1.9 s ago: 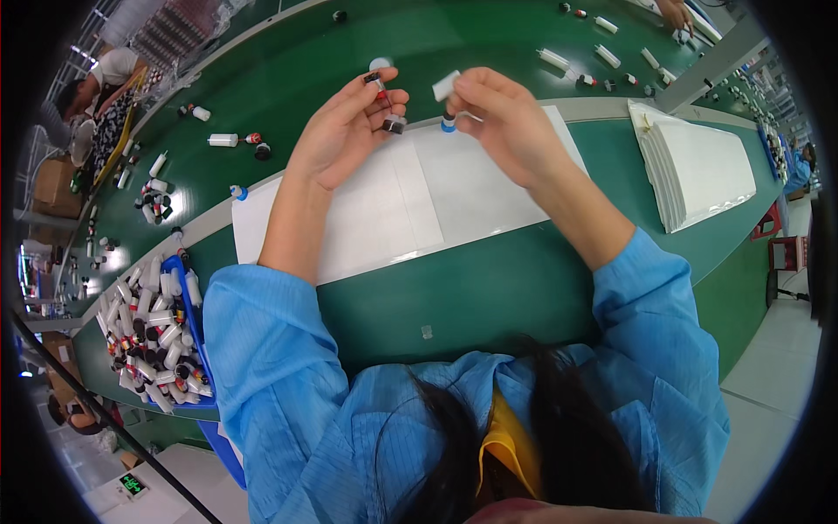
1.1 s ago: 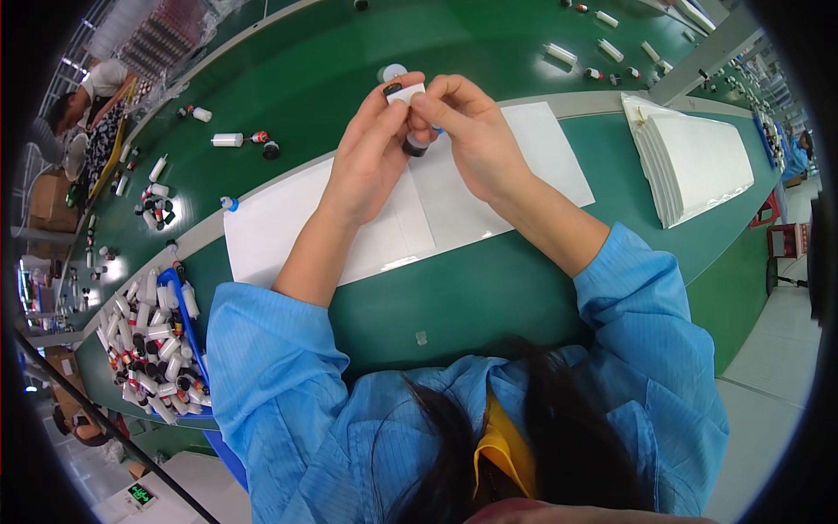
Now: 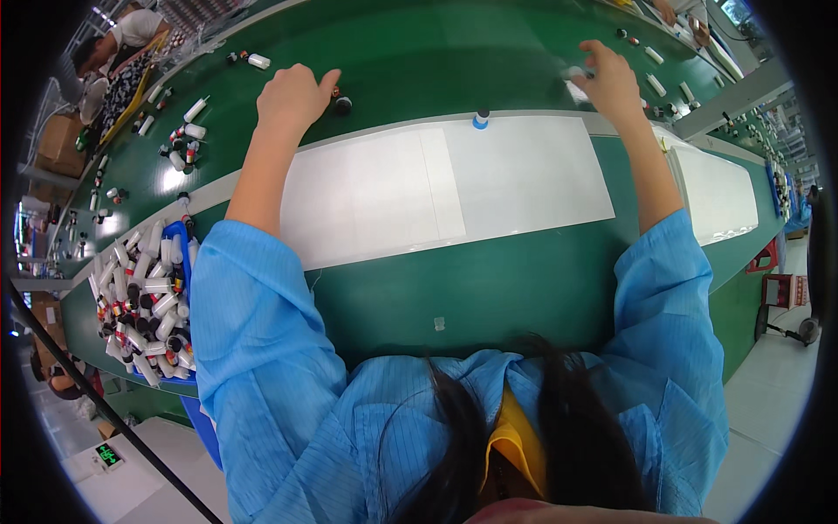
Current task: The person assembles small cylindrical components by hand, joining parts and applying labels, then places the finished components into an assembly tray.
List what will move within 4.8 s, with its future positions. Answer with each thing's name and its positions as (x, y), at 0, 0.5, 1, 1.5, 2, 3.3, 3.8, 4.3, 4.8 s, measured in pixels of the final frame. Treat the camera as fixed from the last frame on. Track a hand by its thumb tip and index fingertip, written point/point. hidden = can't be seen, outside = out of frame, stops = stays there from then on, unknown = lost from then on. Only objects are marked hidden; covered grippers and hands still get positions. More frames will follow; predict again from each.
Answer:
wired white cylinder and battery assembly: (576, 86) (666, 115) stops
wired white cylinder and battery assembly: (334, 94) (355, 80) (373, 91) (399, 79) (417, 100) (557, 89) stops
wired white cylinder and battery assembly: hidden hidden hidden (207, 148) (207, 148) (207, 148) (256, 128) (391, 157) (404, 134)
small blue and black cylinder: (481, 119) (481, 119) (481, 119) (481, 119) hidden (451, 127) (434, 137) stops
white label: hidden hidden hidden (447, 76) (417, 89) hidden hidden hidden hidden
left hand: (325, 86)/(309, 96) (355, 91)/(338, 81) (363, 74)/(380, 77) (400, 79)/(420, 62) (399, 81)/(438, 76) (438, 202)/(434, 161) (280, 137)/(259, 136) (422, 130)/(434, 122) (422, 137)/(434, 133)
right hand: (575, 76)/(580, 52) (434, 140)/(424, 132) (423, 141)/(424, 140) (466, 81)/(472, 89) (433, 89)/(428, 97) (446, 131)/(452, 128) (439, 149)/(441, 133) (465, 102)/(449, 108) (454, 111)/(458, 107)

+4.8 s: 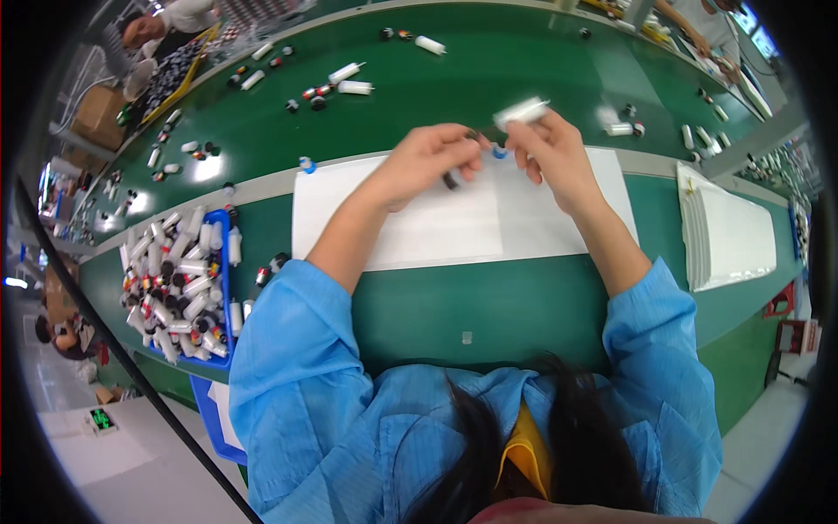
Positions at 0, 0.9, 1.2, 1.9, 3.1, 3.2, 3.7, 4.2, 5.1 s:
wired white cylinder and battery assembly: (482, 139) (433, 117) (434, 112) (472, 107) (579, 105) (664, 121) stops
wired white cylinder and battery assembly: (325, 90) (325, 90) (325, 90) (325, 90) (325, 90) (325, 90) (325, 90) (387, 64) (433, 104)
wired white cylinder and battery assembly: (310, 93) (310, 93) (310, 93) (310, 93) (406, 57) (408, 52) (395, 80) (388, 54) (388, 54)
left hand: (479, 150)/(488, 148) (424, 107)/(441, 101) (421, 108)/(440, 99) (451, 123)/(465, 99) (396, 64)/(392, 61) (398, 64)/(391, 61) (404, 68)/(401, 69) (375, 62)/(370, 61) (428, 108)/(436, 105)
right hand: (509, 130)/(511, 127) (480, 180)/(479, 177) (478, 172)/(475, 169) (469, 111)/(468, 121) (565, 115)/(573, 90) (534, 130)/(537, 110) (470, 185)/(467, 176) (464, 179)/(459, 176) (482, 141)/(484, 86)

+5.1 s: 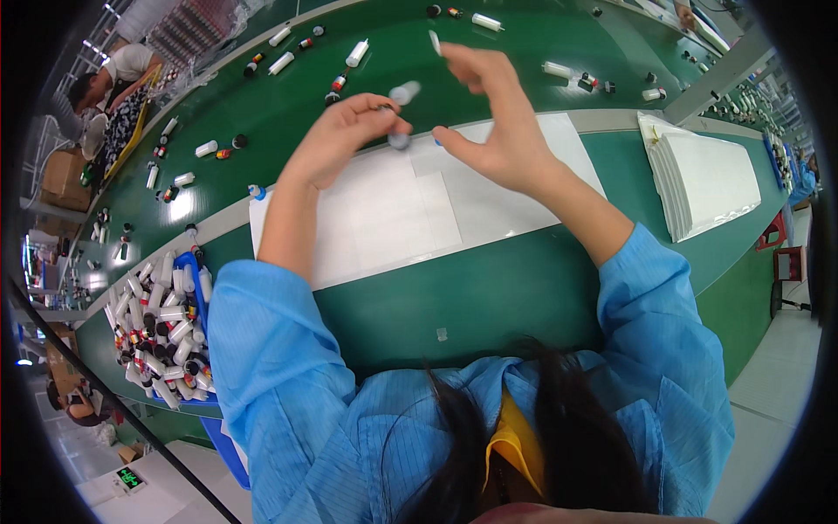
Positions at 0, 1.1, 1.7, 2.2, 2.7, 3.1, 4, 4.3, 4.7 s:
wired white cylinder and battery assembly: (393, 111) (363, 114) (365, 117) (368, 138) (524, 54) (604, 67) stops
wired white cylinder and battery assembly: (339, 83) (339, 83) (339, 83) (339, 83) (401, 32) (366, 52) (336, 106) (334, 105) (325, 112)
white label: (435, 43) (406, 102) (394, 104) (380, 116) hidden hidden hidden hidden hidden
white label: hidden hidden hidden hidden hidden hidden (356, 47) (350, 54) (353, 22)
left hand: (390, 116)/(398, 110) (385, 120)/(402, 89) (382, 115)/(406, 85) (361, 109)/(420, 95) (414, 52)/(402, 44) (353, 61)/(347, 53) (349, 105)/(348, 97) (345, 109)/(344, 91) (350, 109)/(370, 109)
right hand: (448, 136)/(439, 82) (432, 83)/(426, 94) (418, 97)/(407, 111) (400, 105)/(394, 103) (516, 61)/(520, 36) (395, 188)/(391, 183) (358, 124)/(377, 51) (378, 130)/(364, 62) (395, 101)/(367, 29)

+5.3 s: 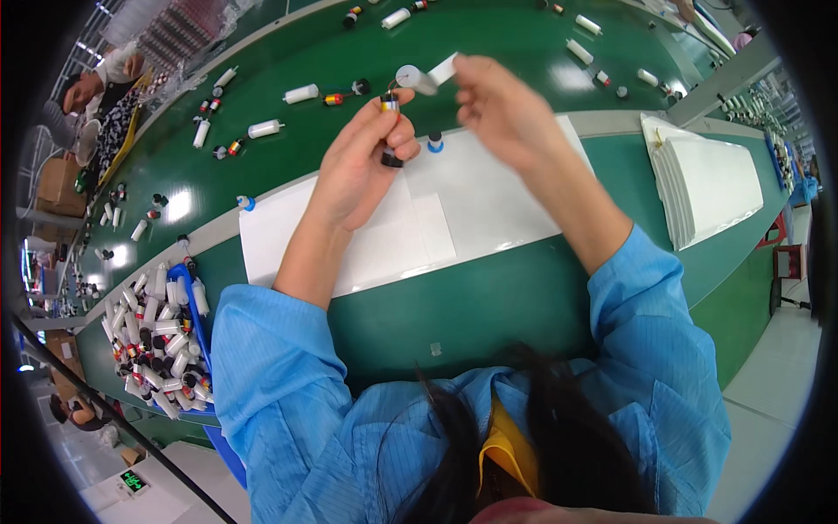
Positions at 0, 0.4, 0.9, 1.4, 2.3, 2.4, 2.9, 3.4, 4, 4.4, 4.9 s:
wired white cylinder and battery assembly: (390, 105) (402, 118) (377, 119) (372, 121) (561, 60) (642, 80) stops
wired white cylinder and battery assembly: (334, 98) (334, 98) (334, 98) (334, 98) (400, 62) (422, 59) (367, 104) (391, 100) (432, 110) (423, 126) (510, 72)
wired white cylinder and battery assembly: (236, 145) (236, 145) (236, 145) (236, 145) (236, 145) (236, 145) (236, 145) (236, 145) (236, 145) (236, 145) (365, 81)
white label: (444, 69) (402, 105) (393, 107) (395, 107) hidden hidden hidden hidden hidden hidden hidden
white label: hidden hidden hidden hidden hidden hidden hidden (459, 85) (424, 101) (419, 114) hidden
left hand: (391, 109)/(414, 98) (412, 117)/(420, 85) (391, 120)/(400, 82) (372, 108)/(407, 89) (410, 63)/(387, 62) (426, 59)/(407, 56) (365, 89)/(373, 98) (389, 100)/(409, 90) (414, 114)/(435, 86) (401, 103)/(463, 120) (360, 83)/(353, 73)
right hand: (459, 66)/(461, 68) (425, 99)/(425, 113) (417, 104)/(416, 115) (417, 104)/(414, 119) (492, 86)/(492, 68) (442, 161)/(441, 151) (432, 204)/(433, 196) (460, 92)/(474, 97) (441, 99)/(440, 111) (436, 104)/(425, 106) (500, 69)/(507, 42)

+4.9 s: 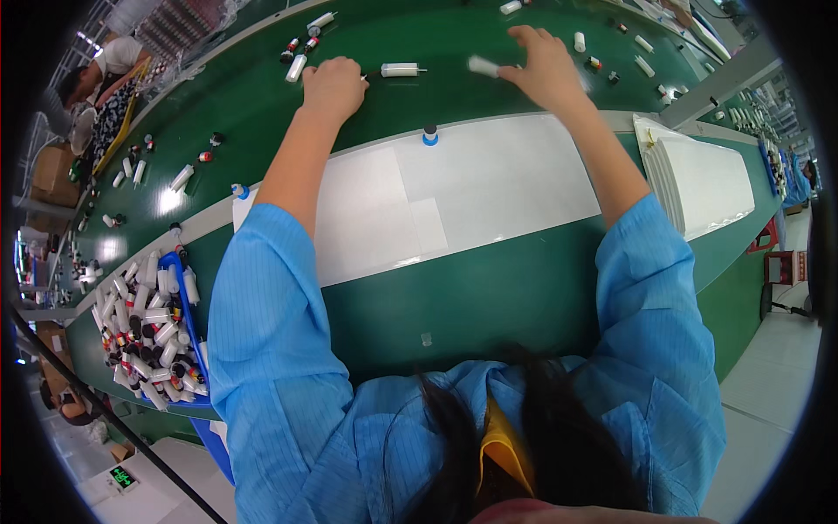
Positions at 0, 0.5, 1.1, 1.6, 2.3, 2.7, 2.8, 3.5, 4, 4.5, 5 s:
wired white cylinder and battery assembly: (504, 69) (590, 73) stops
wired white cylinder and battery assembly: (363, 77) (364, 89) (393, 90) (392, 102) (384, 92) (439, 120) (434, 123) (453, 94) (439, 115) (514, 61) (555, 76)
wired white cylinder and battery assembly: (204, 157) (204, 157) (204, 157) (204, 157) (204, 157) (204, 157) (204, 157) (204, 157) (204, 157) (317, 95) (305, 103)
white label: hidden hidden hidden hidden (449, 186) (461, 179) (486, 189) (427, 103) (429, 116) hidden hidden
left hand: (358, 80)/(351, 70) (366, 85)/(381, 86) (389, 90)/(406, 73) (388, 101)/(400, 83) (381, 100)/(396, 78) (427, 129)/(441, 109) (427, 131)/(441, 110) (424, 112)/(437, 84) (411, 104)/(473, 113) (312, 101)/(313, 95) (305, 106)/(306, 92)
right hand: (495, 67)/(503, 41) (430, 199)/(431, 193) (432, 180)/(432, 170) (449, 207)/(448, 202) (453, 181)/(461, 184) (473, 186)/(483, 185) (492, 187)/(500, 187) (444, 102)/(442, 112) (441, 111)/(427, 101) (503, 67)/(509, 50) (459, 181)/(460, 173)

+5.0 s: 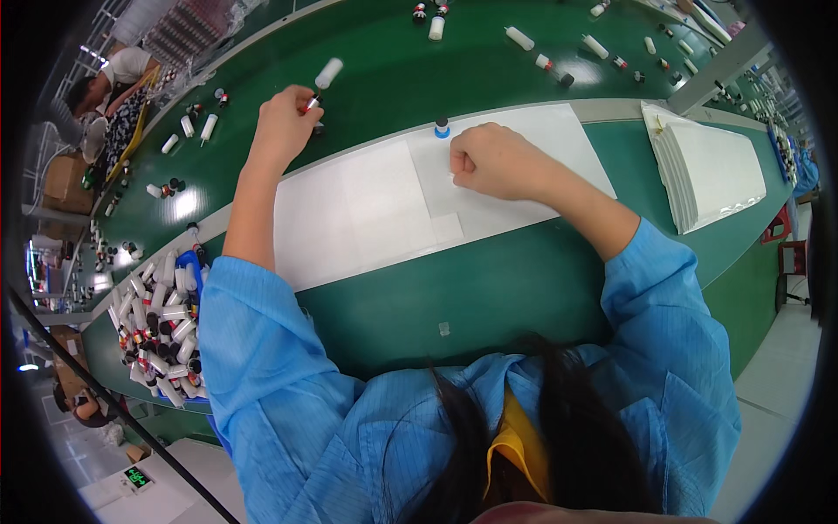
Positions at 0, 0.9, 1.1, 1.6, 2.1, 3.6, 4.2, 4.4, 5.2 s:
wired white cylinder and battery assembly: (310, 103) (392, 105) (385, 109) (398, 131) (524, 59) (591, 74) (591, 74) (591, 74) hidden
wired white cylinder and battery assembly: (221, 102) (221, 102) (221, 102) (221, 102) (252, 86) (377, 153) (413, 107) (409, 109) (499, 81)
wired white cylinder and battery assembly: (166, 190) (166, 190) (166, 190) (166, 190) (166, 190) (166, 190) (166, 190) (166, 190) (247, 145)
white label: (456, 177) (400, 101) (398, 103) (426, 116) hidden hidden hidden hidden hidden
left hand: (311, 107)/(311, 93) (389, 114)/(412, 78) (382, 106)/(415, 84) (398, 103)/(464, 126) (251, 110)/(231, 115) (418, 147)/(434, 144) (416, 120)/(427, 90) (405, 115)/(430, 95) (263, 123)/(247, 140)
right hand: (467, 175)/(468, 167) (422, 102)/(415, 116) (419, 104)/(411, 120) (425, 115)/(416, 84) (526, 64)/(524, 38) (507, 151)/(511, 160) (433, 107)/(437, 117) (437, 106)/(437, 122) (512, 62)/(504, 36)

